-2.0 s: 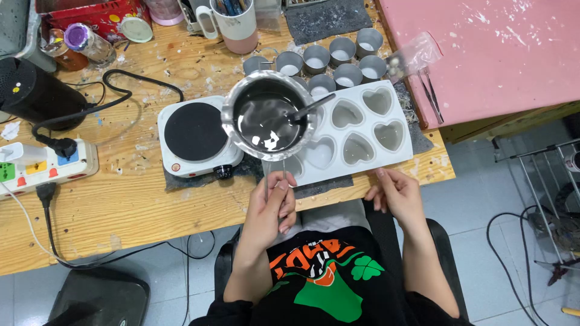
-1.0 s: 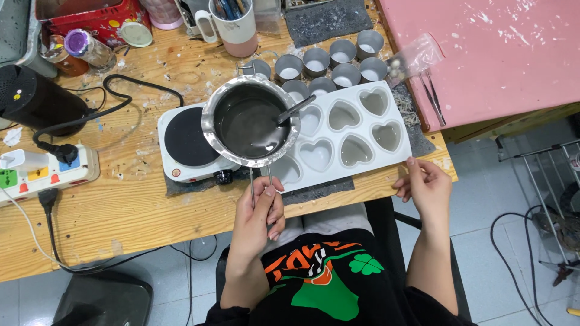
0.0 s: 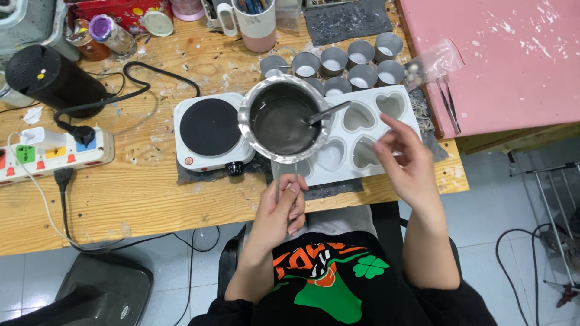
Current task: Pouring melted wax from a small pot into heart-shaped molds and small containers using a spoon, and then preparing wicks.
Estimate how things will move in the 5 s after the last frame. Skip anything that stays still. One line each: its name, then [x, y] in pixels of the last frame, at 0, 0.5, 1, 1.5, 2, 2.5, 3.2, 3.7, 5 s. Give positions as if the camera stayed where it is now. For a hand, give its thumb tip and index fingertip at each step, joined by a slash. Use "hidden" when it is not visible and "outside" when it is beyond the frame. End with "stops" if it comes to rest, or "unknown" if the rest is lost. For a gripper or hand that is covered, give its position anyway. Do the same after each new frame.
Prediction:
small steel melting pot: [284, 119] [295, 123] [292, 118] [272, 108] [272, 108] [280, 111] [288, 114] [274, 111] [294, 130]
metal spoon: [324, 113] [332, 123] [336, 112] [365, 97] [370, 97] [343, 96] [343, 104] [369, 100] [350, 119]
left hand: [295, 185]/[304, 189] [306, 190]/[315, 194] [307, 184]/[316, 187] [297, 170]/[304, 172] [295, 169]/[304, 172] [301, 172]/[309, 176] [305, 175]/[313, 178] [297, 171]/[305, 173] [300, 195]/[309, 199]
right hand: [376, 147]/[383, 118] [353, 111]/[340, 113] [376, 82]/[362, 92] [412, 66]/[396, 78] [394, 84]/[386, 87] [370, 93]/[362, 95] [382, 79]/[371, 87] [408, 76]/[395, 85] [386, 117]/[376, 118]

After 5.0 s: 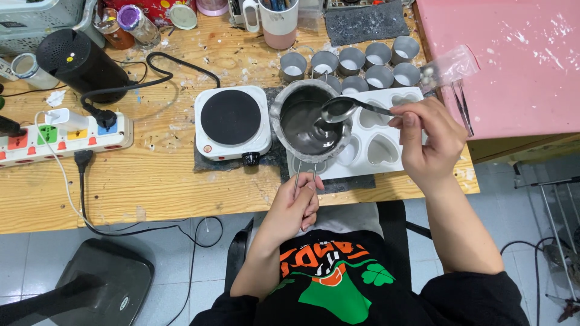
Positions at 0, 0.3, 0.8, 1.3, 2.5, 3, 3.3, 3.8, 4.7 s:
small steel melting pot: [311, 120] [317, 122] [318, 123] [316, 121] [296, 113] [308, 118] [309, 118] [296, 113] [250, 109]
metal spoon: [370, 108] [375, 110] [368, 121] [364, 122] [391, 106] [351, 121] [356, 119] [396, 120] [389, 89]
left hand: [313, 184]/[321, 189] [315, 188]/[322, 192] [316, 186]/[322, 191] [318, 184]/[324, 188] [305, 176]/[312, 180] [315, 181]/[322, 185] [316, 181]/[323, 185] [306, 176]/[313, 179] [272, 171]/[281, 173]
right hand: [405, 107]/[395, 108] [413, 110]/[404, 110] [394, 119]/[385, 120] [405, 102]/[392, 107] [441, 102]/[428, 104] [375, 108]/[367, 110] [396, 95]/[383, 103] [438, 98]/[424, 104] [449, 74]/[434, 80]

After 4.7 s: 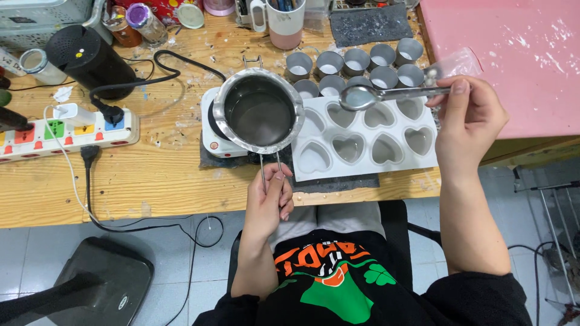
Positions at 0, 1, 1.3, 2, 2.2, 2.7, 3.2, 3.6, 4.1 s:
small steel melting pot: [259, 110] [263, 110] [265, 108] [260, 102] [261, 102] [275, 109] [279, 109] [265, 106] [263, 106]
metal spoon: [399, 93] [308, 102] [321, 97] [347, 98] [344, 102] [331, 94] [325, 106] [347, 95] [346, 106]
left hand: [280, 173]/[289, 175] [289, 170]/[297, 173] [289, 168]/[297, 170] [285, 164]/[292, 164] [287, 165]/[294, 167] [294, 172]/[301, 175] [299, 171]/[306, 175] [289, 168]/[297, 170] [287, 168]/[294, 170]
right hand: [460, 80]/[444, 85] [337, 73]/[327, 81] [358, 61]/[348, 70] [369, 81]/[361, 85] [361, 101]/[354, 100] [354, 90]/[347, 92] [358, 74]/[348, 83] [387, 60]/[375, 72] [361, 102]/[356, 103]

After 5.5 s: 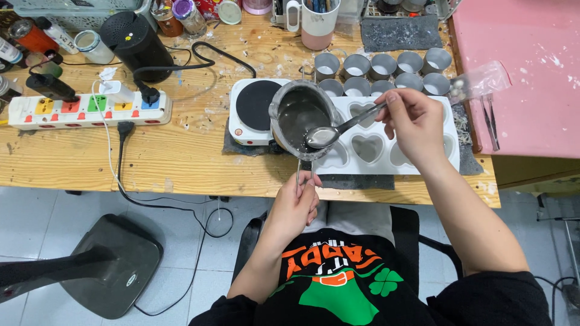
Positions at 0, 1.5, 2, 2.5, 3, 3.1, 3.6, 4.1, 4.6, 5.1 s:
small steel melting pot: [304, 120] [305, 121] [304, 121] [305, 123] [306, 124] [305, 123] [304, 120] [343, 118] [351, 119] [351, 118]
metal spoon: [353, 121] [367, 110] [369, 109] [370, 109] [376, 110] [382, 108] [442, 116] [444, 142] [449, 141] [448, 139]
left hand: [315, 183]/[319, 186] [307, 186]/[313, 189] [303, 187]/[308, 189] [303, 187]/[308, 189] [303, 187]/[306, 190] [302, 186]/[307, 189] [301, 183]/[307, 186] [332, 184]/[335, 186] [341, 182]/[343, 186] [342, 181]/[343, 185]
right hand: [389, 95]/[378, 102] [399, 104]/[391, 106] [401, 102]/[392, 103] [402, 103]/[393, 104] [414, 103]/[402, 104] [425, 102]/[412, 103] [509, 121]/[487, 123] [495, 158]/[481, 153] [503, 160]/[485, 157] [502, 158]/[485, 155]

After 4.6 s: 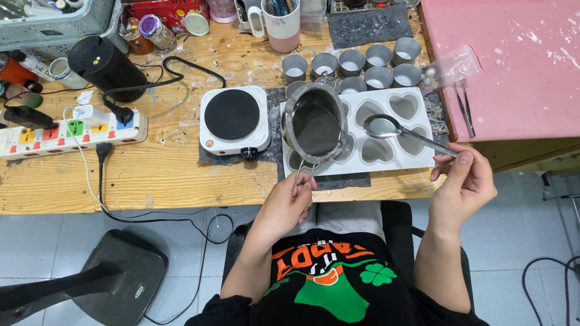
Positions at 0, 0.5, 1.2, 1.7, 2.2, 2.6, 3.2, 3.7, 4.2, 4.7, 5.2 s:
small steel melting pot: [314, 122] [314, 121] [300, 108] [274, 81] [269, 78] [264, 74] [257, 69] [257, 70] [265, 69] [270, 60] [263, 52]
metal spoon: [414, 136] [413, 134] [409, 113] [311, 70] [306, 72] [312, 68] [333, 61] [328, 61] [311, 47] [307, 55] [317, 38]
left hand: [311, 187]/[313, 190] [311, 185]/[314, 189] [297, 170]/[303, 174] [289, 141]/[294, 144] [292, 136]/[296, 137] [291, 130]/[296, 131] [286, 123]/[289, 123] [286, 123]/[290, 123] [292, 124]/[296, 124] [298, 114]/[301, 114] [294, 100]/[297, 105]
right hand: [466, 152]/[450, 149] [465, 150]/[450, 148] [466, 124]/[452, 120] [332, 65]/[325, 62] [329, 43]/[320, 53] [341, 31]/[332, 43] [359, 30]/[351, 41] [340, 54]/[335, 55] [332, 32]/[324, 36] [329, 27]/[322, 34] [343, 3]/[335, 14]

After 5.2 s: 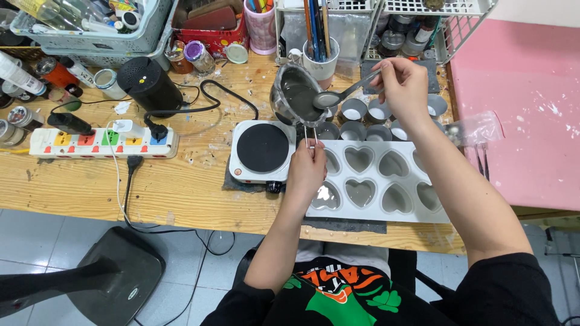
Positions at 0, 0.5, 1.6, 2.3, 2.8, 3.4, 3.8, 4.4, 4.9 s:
small steel melting pot: [298, 95] [298, 93] [347, 114] [387, 127] [365, 122] [336, 112] [324, 109] [320, 111] [319, 111]
metal spoon: [352, 89] [360, 86] [418, 107] [426, 138] [408, 127] [381, 116] [382, 112] [390, 119] [398, 104]
left hand: [322, 145]/[323, 148] [320, 142]/[321, 144] [351, 175]/[354, 176] [381, 188]/[383, 190] [364, 181]/[366, 183] [344, 169]/[346, 171] [336, 165]/[337, 166] [334, 163]/[334, 164] [331, 163]/[333, 164]
right hand: [383, 62]/[372, 70] [380, 68]/[374, 73] [461, 100]/[447, 100] [456, 129]/[446, 129] [449, 108]/[434, 113] [418, 94]/[406, 100] [419, 92]/[407, 96] [416, 106]/[406, 109] [432, 97]/[422, 98]

